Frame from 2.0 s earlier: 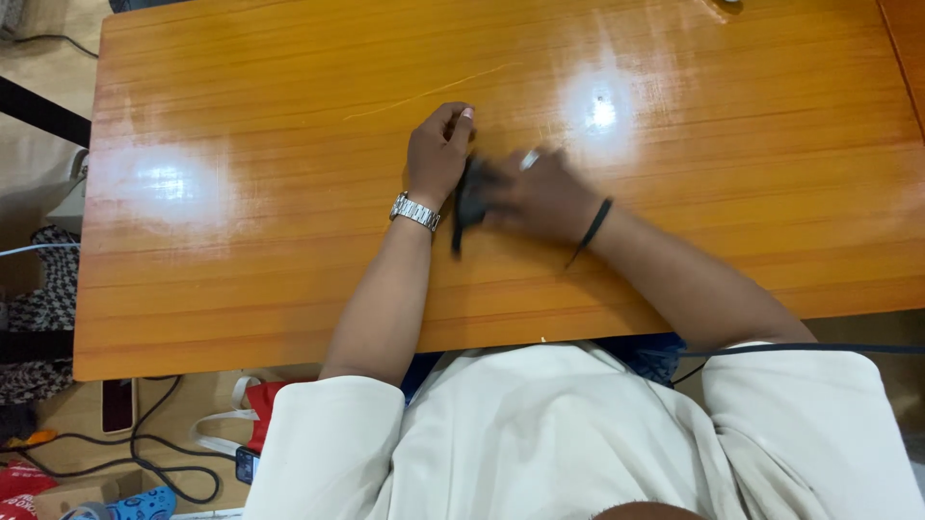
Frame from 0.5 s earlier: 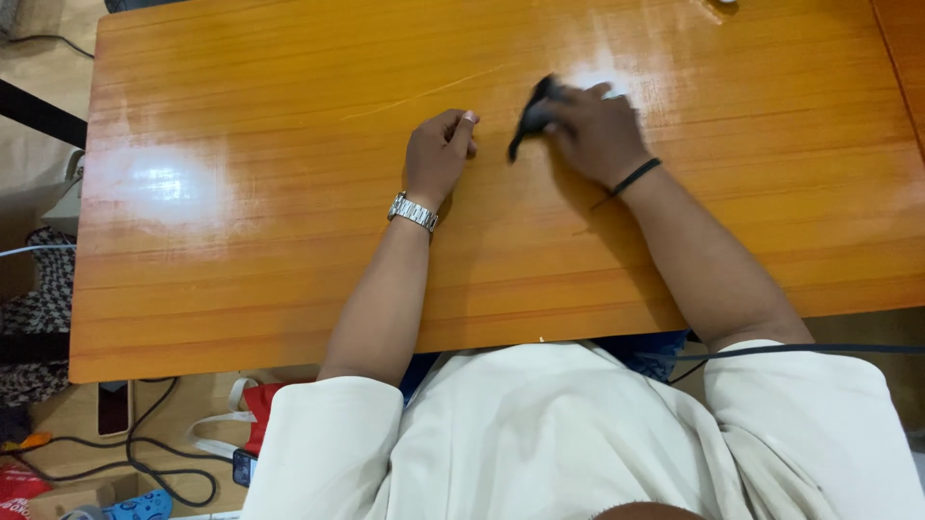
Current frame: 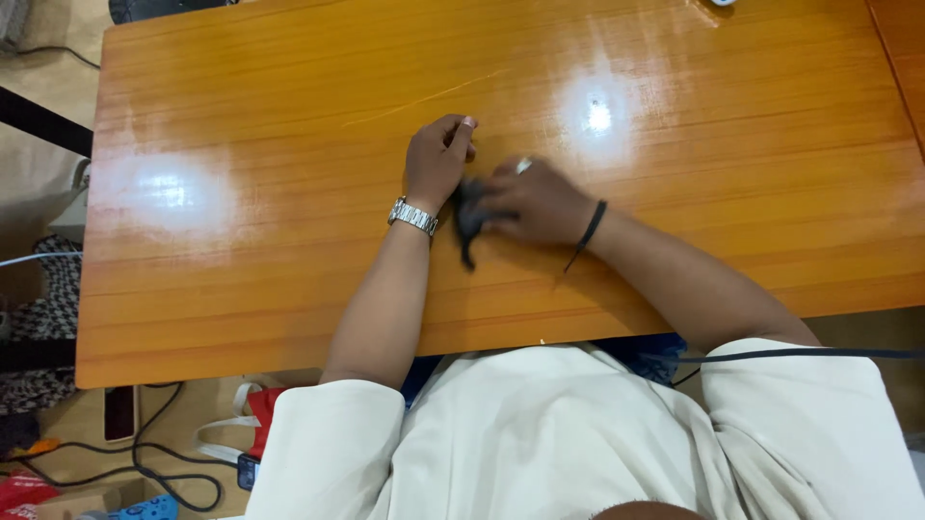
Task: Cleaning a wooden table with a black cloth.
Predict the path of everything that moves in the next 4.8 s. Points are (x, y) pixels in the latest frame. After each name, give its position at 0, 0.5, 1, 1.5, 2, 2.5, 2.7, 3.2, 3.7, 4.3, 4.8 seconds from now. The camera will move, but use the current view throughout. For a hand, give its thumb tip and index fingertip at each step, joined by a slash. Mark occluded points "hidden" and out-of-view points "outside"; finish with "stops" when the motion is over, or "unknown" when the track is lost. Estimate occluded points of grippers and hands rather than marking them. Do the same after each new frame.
black cloth: (468, 214) (461, 232) (530, 122) (542, 109) (465, 216) (465, 213) (467, 216) (463, 219) (540, 108) (555, 103) (487, 175)
right hand: (489, 230)/(478, 214) (483, 239)/(470, 223) (542, 147)/(538, 124) (552, 128)/(548, 109) (485, 230)/(471, 209) (483, 231)/(472, 215) (490, 227)/(472, 209) (485, 231)/(480, 208) (548, 136)/(549, 109) (563, 123)/(570, 97) (506, 191)/(492, 174)

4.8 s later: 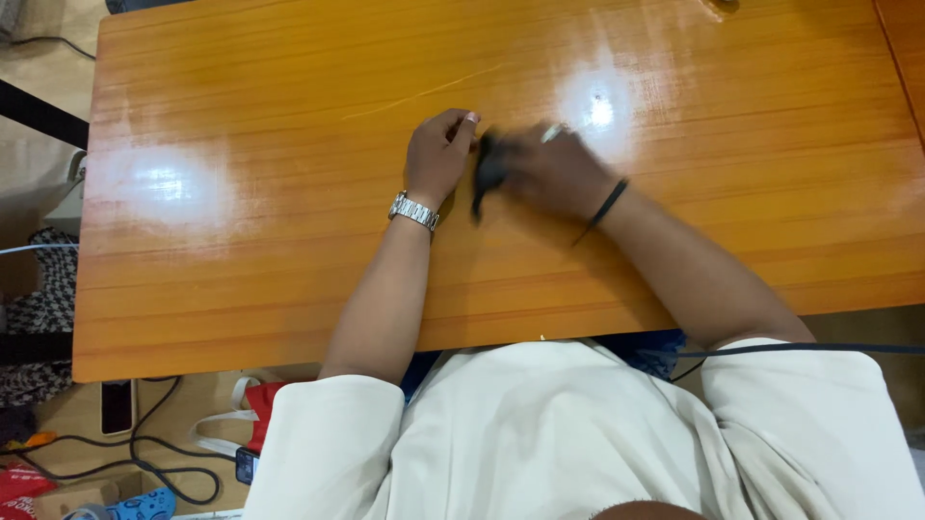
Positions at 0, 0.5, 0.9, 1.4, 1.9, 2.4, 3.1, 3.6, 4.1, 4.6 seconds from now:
black cloth: (488, 169) (461, 223) (559, 90) (521, 125) (462, 216) (485, 172) (493, 155) (563, 88) (500, 147) (456, 226)
right hand: (508, 185)/(493, 169) (485, 229)/(468, 212) (574, 105)/(578, 79) (537, 145)/(527, 126) (482, 235)/(464, 212) (502, 197)/(491, 175) (511, 176)/(502, 159) (570, 102)/(574, 82) (521, 166)/(505, 149) (476, 244)/(458, 224)

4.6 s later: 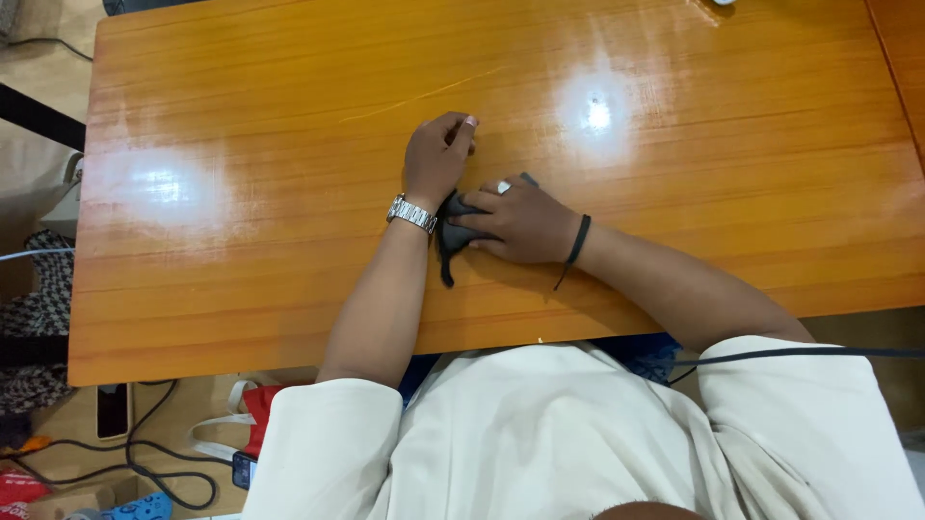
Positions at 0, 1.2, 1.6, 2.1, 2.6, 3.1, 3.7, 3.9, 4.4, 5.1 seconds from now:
black cloth: (455, 231) (504, 144) (510, 139) (460, 228) (474, 188) (553, 100) (538, 114) (499, 155) (542, 113) (536, 116)
right hand: (475, 249)/(457, 229) (523, 162)/(513, 143) (526, 155)/(514, 142) (476, 240)/(467, 222) (490, 206)/(486, 185) (567, 108)/(570, 93) (554, 123)/(552, 111) (519, 169)/(517, 157) (553, 128)/(548, 118) (543, 135)/(539, 121)

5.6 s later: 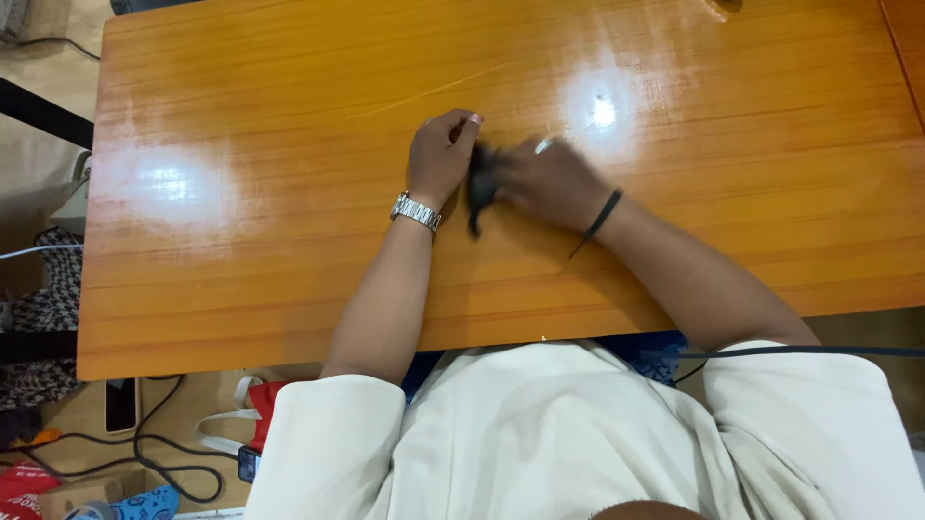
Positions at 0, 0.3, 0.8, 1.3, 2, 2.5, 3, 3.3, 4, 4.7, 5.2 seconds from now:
black cloth: (483, 185) (520, 130) (538, 110) (477, 192) (481, 185) (460, 241) (507, 145) (468, 212) (472, 206) (478, 188) (459, 232)
right hand: (504, 195)/(493, 180) (537, 142)/(531, 124) (552, 123)/(548, 106) (495, 211)/(487, 190) (499, 204)/(492, 186) (479, 253)/(468, 231) (526, 169)/(515, 147) (487, 224)/(476, 208) (492, 217)/(482, 204) (498, 204)/(488, 185) (477, 247)/(467, 221)

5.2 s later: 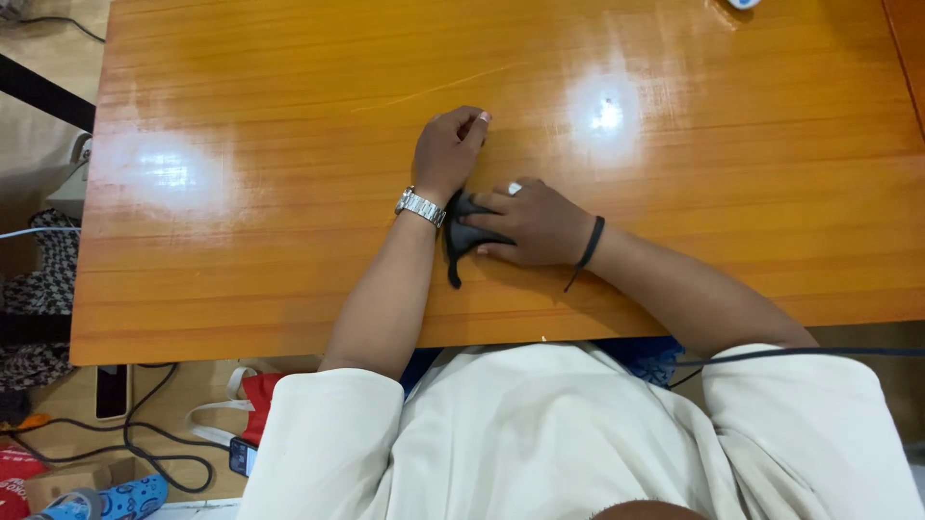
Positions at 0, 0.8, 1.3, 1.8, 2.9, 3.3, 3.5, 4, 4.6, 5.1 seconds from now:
black cloth: (465, 231) (505, 146) (464, 225) (492, 172) (555, 106) (469, 226) (525, 135) (468, 214) (465, 232) (514, 144)
right hand: (482, 247)/(474, 220) (526, 159)/(513, 148) (485, 237)/(469, 220) (516, 192)/(508, 173) (566, 130)/(562, 109) (492, 241)/(474, 219) (543, 156)/(530, 136) (489, 228)/(478, 205) (485, 250)/(467, 226) (533, 165)/(518, 139)

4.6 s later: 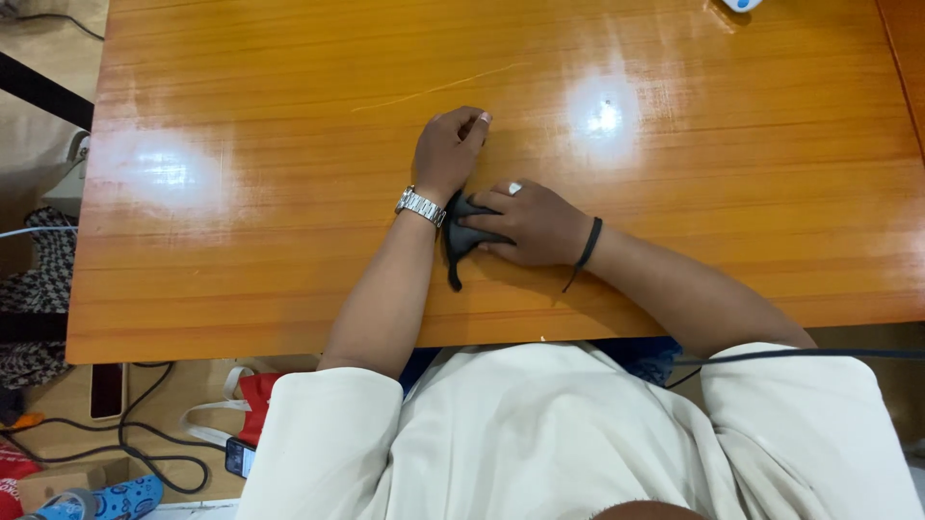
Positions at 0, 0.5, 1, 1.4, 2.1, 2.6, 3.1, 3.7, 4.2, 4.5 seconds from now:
black cloth: (465, 233) (515, 145) (552, 109) (463, 232) (465, 230) (514, 144) (547, 110) (518, 142) (468, 231) (550, 116)
right hand: (485, 251)/(467, 227) (533, 166)/(519, 141) (563, 136)/(553, 116) (486, 247)/(468, 226) (488, 239)/(471, 220) (531, 165)/(520, 145) (555, 139)/(551, 114) (543, 157)/(524, 143) (494, 238)/(470, 229) (575, 128)/(559, 113)

